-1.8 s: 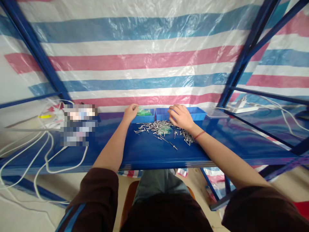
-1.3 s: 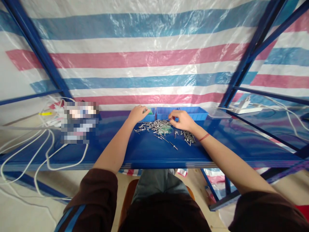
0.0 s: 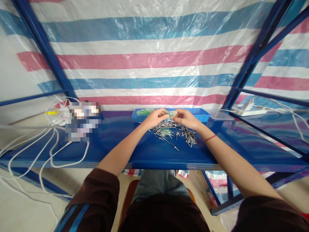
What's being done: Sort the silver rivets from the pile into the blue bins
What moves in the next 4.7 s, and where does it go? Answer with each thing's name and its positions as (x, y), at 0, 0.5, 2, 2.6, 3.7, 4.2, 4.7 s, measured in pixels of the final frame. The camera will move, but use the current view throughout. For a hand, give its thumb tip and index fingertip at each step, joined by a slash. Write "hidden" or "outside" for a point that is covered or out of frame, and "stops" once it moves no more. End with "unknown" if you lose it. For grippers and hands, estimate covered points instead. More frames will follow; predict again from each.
small green plastic packet: (171, 115) (169, 112) (141, 111) hidden hidden hidden hidden
small green plastic packet: (166, 132) (166, 132) (166, 132) (166, 132) (168, 120) (168, 115) (168, 116)
left hand: (168, 115)/(168, 114) (168, 112)/(166, 114) (139, 112)/(140, 111) (157, 113)/(160, 112) (172, 122)/(169, 111) (172, 118)/(170, 116) (169, 108)/(170, 116)
right hand: (171, 119)/(174, 118) (175, 112)/(174, 107) (171, 128)/(171, 128) (171, 132)/(166, 132) (173, 121)/(174, 117) (172, 117)/(174, 116) (173, 115)/(170, 115)

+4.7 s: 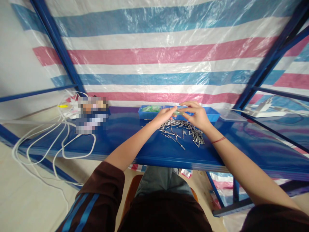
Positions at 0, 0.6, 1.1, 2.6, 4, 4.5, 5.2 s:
small green plastic packet: (176, 113) (180, 111) (147, 103) hidden hidden hidden hidden
pile of silver rivets: (177, 130) (177, 130) (177, 130) (177, 130) (171, 128) (180, 130) (174, 129)
left hand: (176, 106)/(177, 114) (180, 115)/(183, 109) (145, 102)/(145, 98) (154, 117)/(155, 113) (168, 130)/(168, 122) (180, 139)/(180, 131) (171, 118)/(172, 113)
right hand: (181, 113)/(178, 112) (184, 109)/(185, 109) (186, 108)/(189, 104) (184, 115)/(178, 115) (169, 121)/(171, 126) (181, 115)/(180, 120) (180, 125)/(176, 124)

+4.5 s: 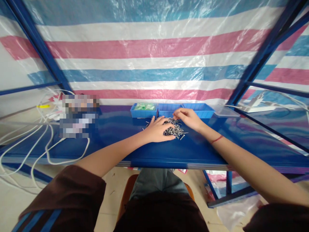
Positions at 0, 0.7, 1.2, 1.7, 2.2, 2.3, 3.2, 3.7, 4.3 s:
pile of silver rivets: (173, 130) (166, 128) (162, 129) (167, 131) stops
left hand: (174, 138)/(174, 129) (165, 116)/(166, 111) (160, 110)/(162, 111) (168, 120)/(168, 116) (159, 120)/(165, 116) (162, 122)/(166, 118) (165, 117)/(166, 116) (165, 116)/(164, 116) (158, 118)/(162, 118)
right hand: (175, 113)/(174, 118) (174, 123)/(170, 122) (162, 132)/(160, 123) (167, 120)/(160, 119) (174, 129)/(172, 127) (172, 128)/(170, 127) (166, 114)/(164, 114) (165, 113)/(164, 113) (175, 105)/(175, 105)

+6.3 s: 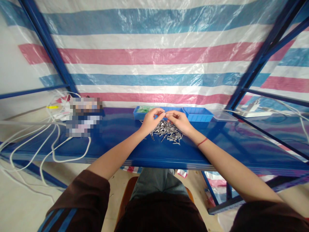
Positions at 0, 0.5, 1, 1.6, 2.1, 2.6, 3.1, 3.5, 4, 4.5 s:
silver rivet: (166, 113) (172, 105) hidden hidden hidden hidden hidden hidden hidden hidden
left hand: (164, 115)/(164, 113) (162, 117)/(163, 113) (163, 125)/(163, 124) (158, 123)/(161, 122) (164, 118)/(167, 113) (165, 115)/(164, 114) (163, 114)/(165, 116) (161, 121)/(163, 122) (162, 122)/(161, 123) (163, 116)/(165, 116)
right hand: (165, 116)/(165, 116) (172, 107)/(172, 108) (169, 118)/(168, 120) (168, 120)/(167, 123) (164, 119)/(164, 121) (165, 115)/(164, 118) (166, 115)/(166, 115) (175, 110)/(174, 106) (169, 117)/(167, 116) (165, 116)/(165, 117)

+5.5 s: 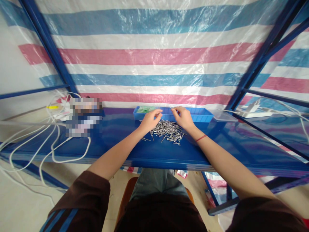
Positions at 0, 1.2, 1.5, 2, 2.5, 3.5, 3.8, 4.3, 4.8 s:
silver rivet: hidden (163, 118) (165, 115) (165, 116) (177, 109) hidden hidden hidden hidden
left hand: (161, 116)/(163, 113) (160, 118)/(160, 120) (163, 117)/(163, 118) (164, 117)/(163, 117) (164, 122)/(165, 122) (162, 127)/(164, 127) (162, 128)/(162, 128) (163, 119)/(164, 116) (163, 116)/(164, 115)
right hand: (172, 109)/(170, 112) (170, 121)/(167, 121) (166, 115)/(167, 117) (167, 116)/(167, 117) (177, 110)/(176, 112) (172, 117)/(170, 118) (171, 119)/(169, 120) (166, 118)/(164, 120) (165, 117)/(164, 118)

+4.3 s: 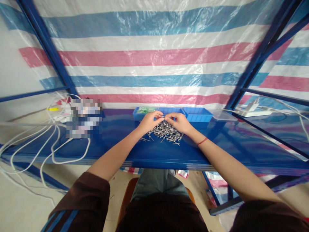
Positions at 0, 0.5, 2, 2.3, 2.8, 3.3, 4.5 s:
silver rivet: hidden hidden (166, 124) (166, 118) (166, 117) (165, 115) hidden
left hand: (163, 119)/(163, 116) (163, 116)/(163, 116) (160, 125)/(164, 125) (163, 125)/(164, 120) (164, 118)/(164, 118) (163, 117)/(164, 117) (163, 124)/(166, 122)
right hand: (165, 119)/(163, 120) (165, 117)/(163, 118) (168, 126)/(166, 128) (169, 119)/(167, 119) (167, 119)/(166, 117) (166, 120)/(165, 116) (181, 130)/(182, 131)

